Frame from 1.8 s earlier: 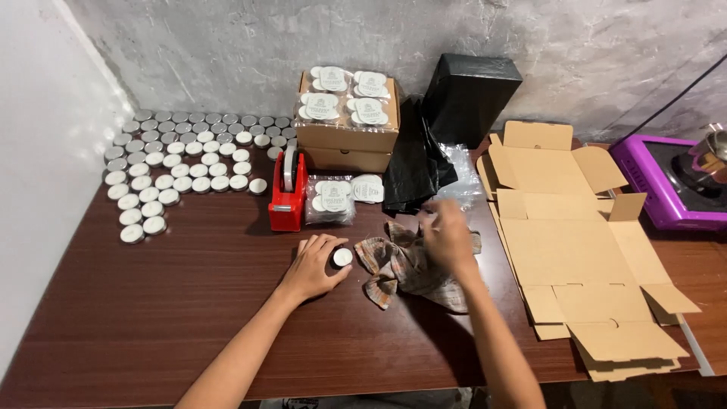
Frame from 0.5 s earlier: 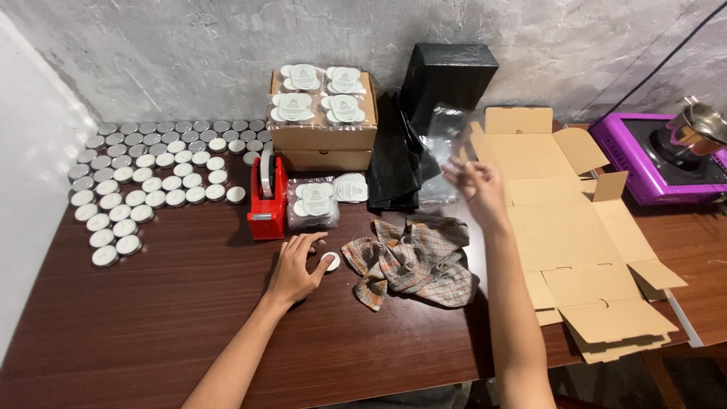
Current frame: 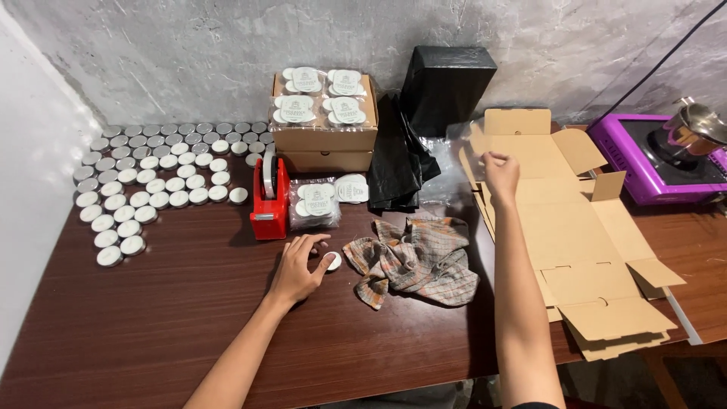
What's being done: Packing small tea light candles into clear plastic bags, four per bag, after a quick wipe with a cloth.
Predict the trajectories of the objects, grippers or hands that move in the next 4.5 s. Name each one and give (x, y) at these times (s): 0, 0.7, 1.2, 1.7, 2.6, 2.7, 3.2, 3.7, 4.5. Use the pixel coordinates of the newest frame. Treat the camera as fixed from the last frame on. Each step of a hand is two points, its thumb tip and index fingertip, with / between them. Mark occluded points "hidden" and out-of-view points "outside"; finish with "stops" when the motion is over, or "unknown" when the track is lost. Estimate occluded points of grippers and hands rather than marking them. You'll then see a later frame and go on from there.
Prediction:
clear plastic bag: (468, 145) (448, 182) (457, 179) (464, 162) (350, 244) (350, 240) (356, 237) (354, 252) (441, 183)
left hand: (336, 256)/(330, 240) (335, 255)/(329, 240) (335, 256)/(330, 241) (331, 252)/(326, 237) (337, 255)/(333, 255) (339, 257)/(337, 254) (344, 265)/(344, 258) (338, 263)/(338, 251) (291, 342)/(281, 310)
right hand: (480, 154)/(487, 151) (461, 180)/(457, 167) (470, 165)/(476, 169) (488, 148)/(483, 159) (349, 247)/(361, 222) (352, 251)/(364, 218) (352, 249)/(366, 213) (363, 283)/(357, 238) (433, 202)/(438, 194)

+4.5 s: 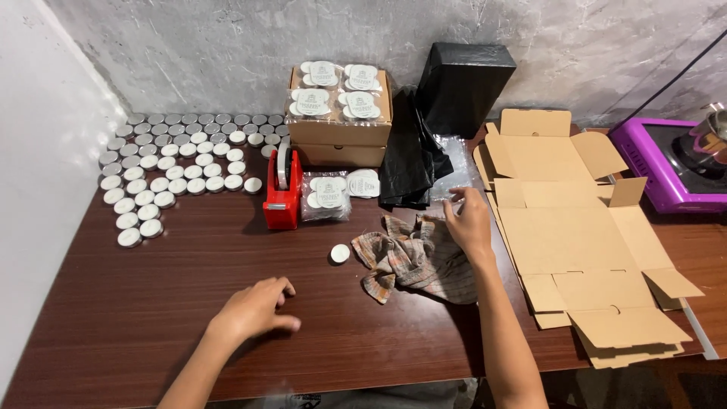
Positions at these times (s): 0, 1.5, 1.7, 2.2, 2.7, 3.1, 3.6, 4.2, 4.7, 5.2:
white tea light candle: (340, 253) (340, 253) (340, 253) (340, 253) (340, 253) (340, 253) (340, 253) (340, 253) (340, 251) (358, 256)
clear plastic bag: hidden (454, 172) (457, 169) (466, 170) (471, 178) (486, 169) (480, 135) (331, 231) (303, 281) (321, 276)
left hand: (298, 330)/(290, 298) (341, 264)/(328, 259) (342, 263)/(329, 259) (340, 263)/(329, 258) (341, 262)/(330, 257) (342, 263)/(330, 258) (335, 253)/(329, 254) (325, 236)/(324, 231) (299, 284)/(292, 265) (327, 326)/(332, 285)
right hand: (446, 200)/(451, 193) (469, 171)/(474, 173) (473, 170)/(480, 170) (483, 162)/(483, 164) (491, 172)/(491, 168) (506, 163)/(507, 161) (507, 154)/(510, 155) (361, 260)/(365, 240) (344, 278)/(342, 241) (357, 268)/(358, 238)

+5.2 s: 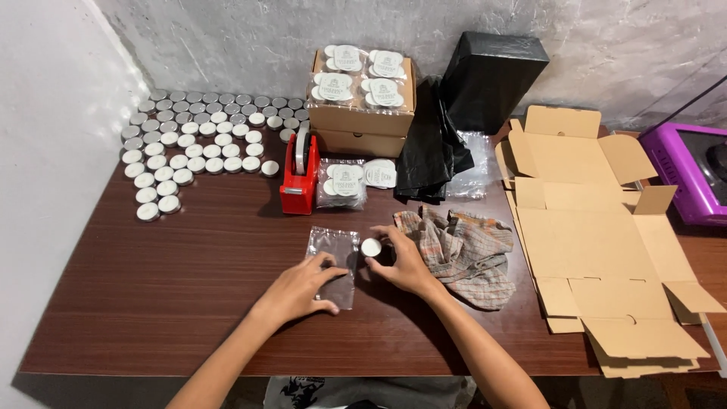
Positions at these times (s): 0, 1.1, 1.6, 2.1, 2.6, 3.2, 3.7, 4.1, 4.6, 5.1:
white tea light candle: (370, 248) (373, 244) (360, 271) (357, 260) (352, 228) stops
clear plastic bag: (332, 266) (351, 244) (362, 245) (345, 240) (344, 241) (353, 256) (349, 258) (339, 249) stops
left hand: (335, 315)/(342, 275) (339, 278)/(338, 272) (345, 276)/(346, 270) (349, 273)/(348, 266) (347, 273)/(346, 269) (348, 291)/(345, 285) (346, 296)/(342, 288) (309, 242)/(301, 247) (254, 176)/(251, 162) (245, 176)/(235, 162)
right hand: (368, 260)/(371, 230) (375, 258)/(373, 241) (368, 275)/(364, 265) (363, 269)/(366, 267) (359, 277)/(366, 273) (367, 263)/(366, 252) (365, 267)/(361, 243) (362, 273)/(357, 242) (363, 272)/(357, 239) (412, 247)/(416, 223)

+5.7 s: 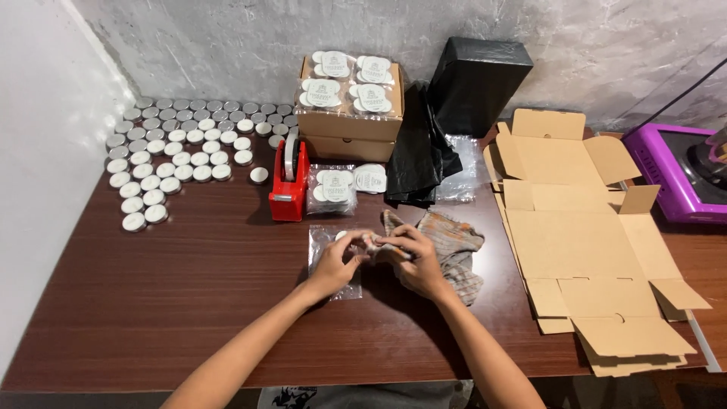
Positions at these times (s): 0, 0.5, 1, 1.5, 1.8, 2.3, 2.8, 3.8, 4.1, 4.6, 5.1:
right hand: (383, 248)/(379, 241) (377, 246)/(369, 241) (375, 250)/(371, 251) (373, 251)/(369, 247) (377, 244)/(368, 239) (367, 258)/(365, 257) (372, 253)/(363, 248) (366, 257)/(363, 238) (368, 257)/(367, 236) (372, 261)/(371, 240) (375, 259)/(369, 258)

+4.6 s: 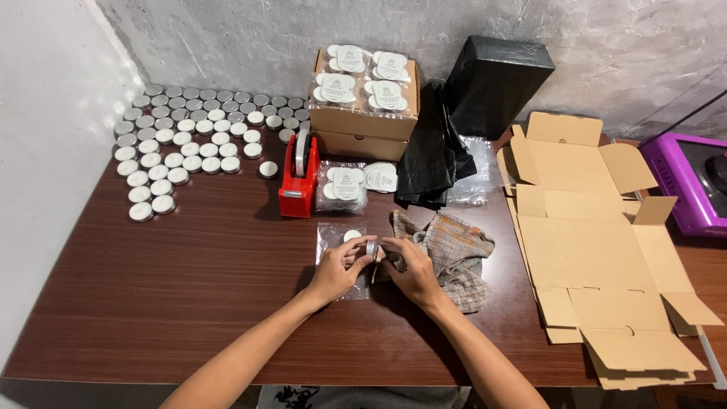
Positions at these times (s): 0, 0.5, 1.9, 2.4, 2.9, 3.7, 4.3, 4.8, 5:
right hand: (380, 261)/(380, 240) (384, 259)/(378, 257) (385, 253)/(374, 257) (377, 260)/(374, 258) (380, 255)/(380, 249) (379, 258)/(375, 250) (378, 255)/(373, 241) (375, 259)/(373, 242) (377, 259)/(370, 254)

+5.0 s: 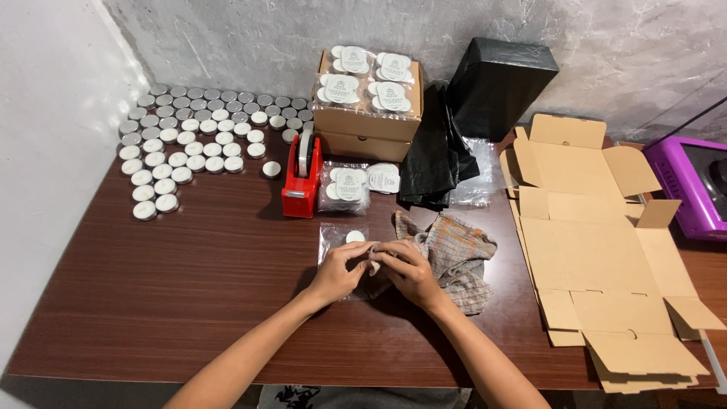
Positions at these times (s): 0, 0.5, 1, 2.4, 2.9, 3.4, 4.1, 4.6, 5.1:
right hand: (378, 260)/(372, 255) (380, 262)/(375, 268) (380, 257)/(379, 239) (392, 249)/(382, 250) (385, 274)/(392, 221) (393, 256)/(393, 248) (385, 253)/(383, 243) (385, 253)/(378, 248) (381, 257)/(374, 254)

